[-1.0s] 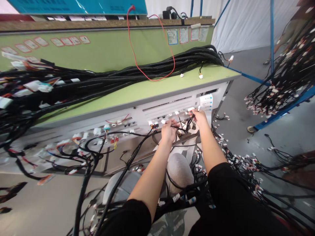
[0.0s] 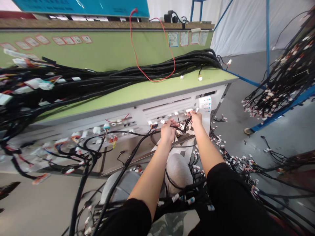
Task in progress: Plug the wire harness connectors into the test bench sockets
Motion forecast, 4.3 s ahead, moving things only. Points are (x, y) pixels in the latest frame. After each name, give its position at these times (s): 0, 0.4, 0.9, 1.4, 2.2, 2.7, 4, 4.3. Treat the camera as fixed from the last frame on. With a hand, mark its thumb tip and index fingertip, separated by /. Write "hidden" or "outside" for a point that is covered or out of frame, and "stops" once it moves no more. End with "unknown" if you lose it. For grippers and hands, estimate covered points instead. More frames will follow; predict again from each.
black wire harness with white connectors: (183, 128) (183, 129) (182, 129) (180, 132) (176, 131) (173, 132) (176, 133) (182, 131)
left hand: (170, 120)/(172, 120) (170, 119)/(172, 121) (169, 120)/(172, 121) (168, 125)/(170, 126) (165, 124)/(166, 125) (164, 124)/(165, 123) (174, 123)/(176, 127) (179, 132)/(182, 127)
right hand: (191, 111)/(187, 112) (191, 110)/(188, 112) (190, 109)/(190, 110) (191, 116)/(193, 111) (175, 120)/(177, 121) (171, 121)/(172, 123) (175, 121)/(175, 123) (183, 116)/(183, 118)

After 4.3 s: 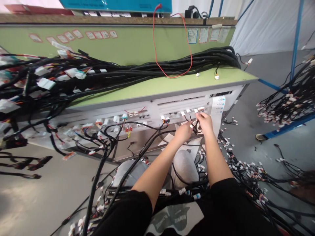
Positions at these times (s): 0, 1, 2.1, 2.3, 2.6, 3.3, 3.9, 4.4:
black wire harness with white connectors: (193, 128) (180, 136) (158, 134) (159, 136) (159, 136) (159, 136) (165, 130) (167, 128)
left hand: (191, 129)/(193, 124) (166, 144)/(169, 140) (151, 150)/(152, 153) (152, 152)/(152, 155) (155, 154)/(156, 155) (153, 154)/(155, 154) (164, 133)/(167, 125) (164, 131)/(166, 124)
right hand: (196, 113)/(195, 115) (194, 112)/(194, 114) (166, 121)/(166, 125) (165, 123)/(166, 126) (165, 122)/(166, 126) (164, 124)/(163, 127) (165, 127)/(167, 127) (167, 127)/(168, 127)

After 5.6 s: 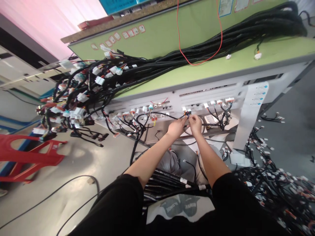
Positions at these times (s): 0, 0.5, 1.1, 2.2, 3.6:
black wire harness with white connectors: (187, 121) (187, 122) (187, 121) (186, 120) (176, 127)
left hand: (182, 125)/(186, 117) (182, 125)/(186, 117) (186, 122)/(185, 121) (185, 122)/(185, 124) (132, 113)/(135, 119)

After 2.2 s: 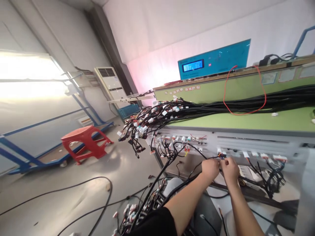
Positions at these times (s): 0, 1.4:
black wire harness with white connectors: (220, 163) (208, 166)
left hand: (219, 164)/(217, 166) (175, 140)/(175, 145)

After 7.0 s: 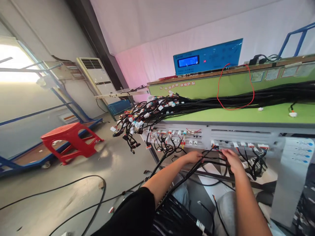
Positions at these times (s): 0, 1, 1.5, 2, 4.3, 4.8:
left hand: (204, 158)/(202, 162) (200, 162)/(196, 163) (199, 164)/(196, 165) (203, 165)/(198, 164) (218, 148)/(215, 152) (218, 148)/(216, 152)

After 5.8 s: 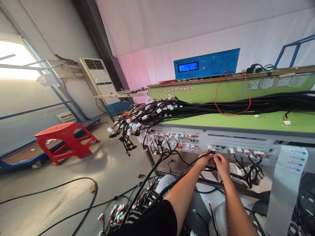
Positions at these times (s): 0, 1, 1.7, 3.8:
black wire harness with white connectors: (211, 159) (210, 158) (212, 159) (216, 165)
right hand: (214, 156)/(214, 157) (215, 154)/(214, 156) (215, 155)/(215, 157) (256, 156)/(256, 158)

